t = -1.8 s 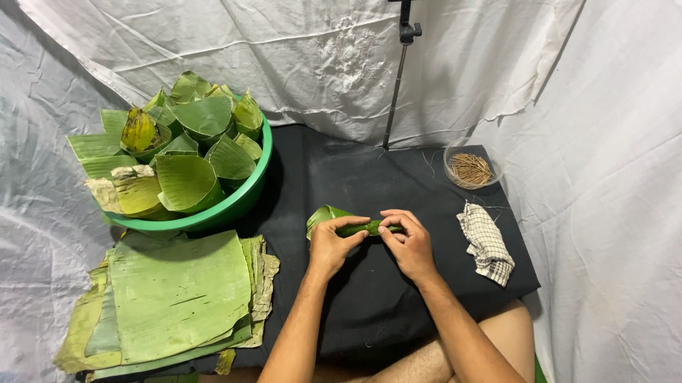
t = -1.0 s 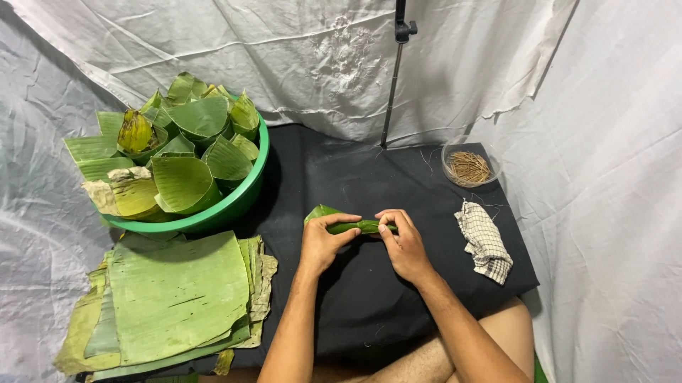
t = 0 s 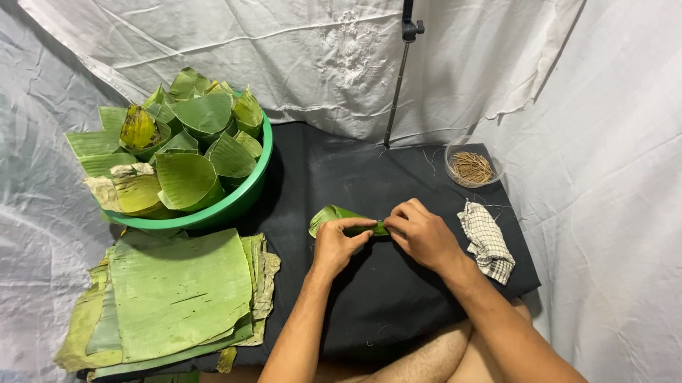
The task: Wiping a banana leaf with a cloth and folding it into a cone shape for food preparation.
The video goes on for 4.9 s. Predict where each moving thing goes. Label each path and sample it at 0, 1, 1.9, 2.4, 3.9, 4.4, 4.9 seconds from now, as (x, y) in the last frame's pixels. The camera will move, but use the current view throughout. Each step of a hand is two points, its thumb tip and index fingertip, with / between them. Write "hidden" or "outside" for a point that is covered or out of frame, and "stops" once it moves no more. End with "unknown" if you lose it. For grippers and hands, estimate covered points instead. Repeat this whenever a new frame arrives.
green banana leaf cone: (346, 222) (348, 224) (349, 222) (359, 212) (359, 198) stops
left hand: (368, 237)/(373, 224) (372, 235)/(374, 226) (370, 233)/(374, 221) (363, 219)/(363, 208) (368, 224)/(358, 204) (360, 222)/(358, 206) (364, 227)/(360, 211)
right hand: (392, 225)/(392, 227) (391, 224)/(388, 228) (391, 221)/(387, 208) (393, 219)/(392, 206) (367, 223)/(374, 215) stops

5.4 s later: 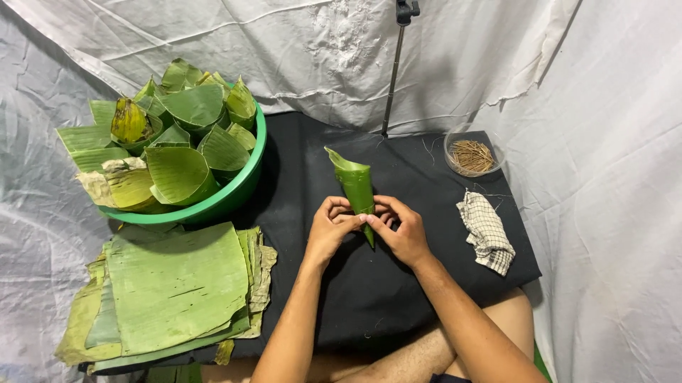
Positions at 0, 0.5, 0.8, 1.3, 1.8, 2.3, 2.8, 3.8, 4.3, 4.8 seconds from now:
green banana leaf cone: (357, 191) (357, 191) (352, 193) (358, 189) (368, 193) (392, 201) (379, 195) (365, 190) (360, 189) (365, 198)
left hand: (365, 220)/(351, 205) (364, 214)/(357, 200) (363, 218)/(351, 204) (362, 215)/(347, 198) (365, 219)/(357, 202) (363, 217)/(355, 202) (331, 199)/(327, 194) (319, 198)/(320, 192) stops
right hand: (366, 218)/(372, 199) (365, 227)/(375, 207) (361, 232)/(369, 210) (365, 228)/(369, 212) (378, 212)/(382, 196) (388, 208)/(400, 193) (389, 199)/(396, 191) (392, 203)/(393, 196) (402, 196)/(397, 187) (398, 204)/(404, 185)

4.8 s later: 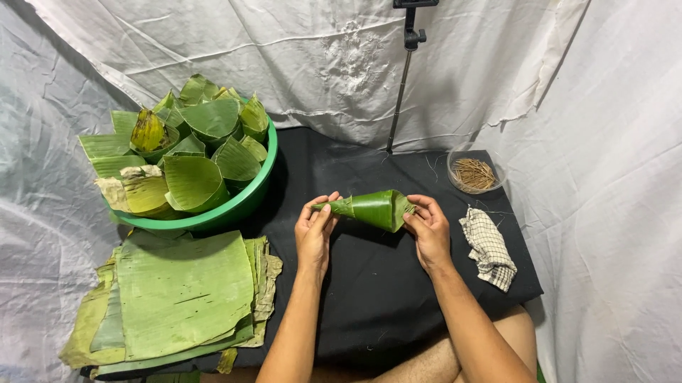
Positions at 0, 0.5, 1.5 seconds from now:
green banana leaf cone: (371, 209) (371, 212) (357, 218)
left hand: (328, 205)/(325, 199) (332, 206)/(330, 194) (344, 209)/(344, 200)
right hand: (402, 215)/(409, 197) (400, 215)/(405, 205) (384, 219)/(380, 225)

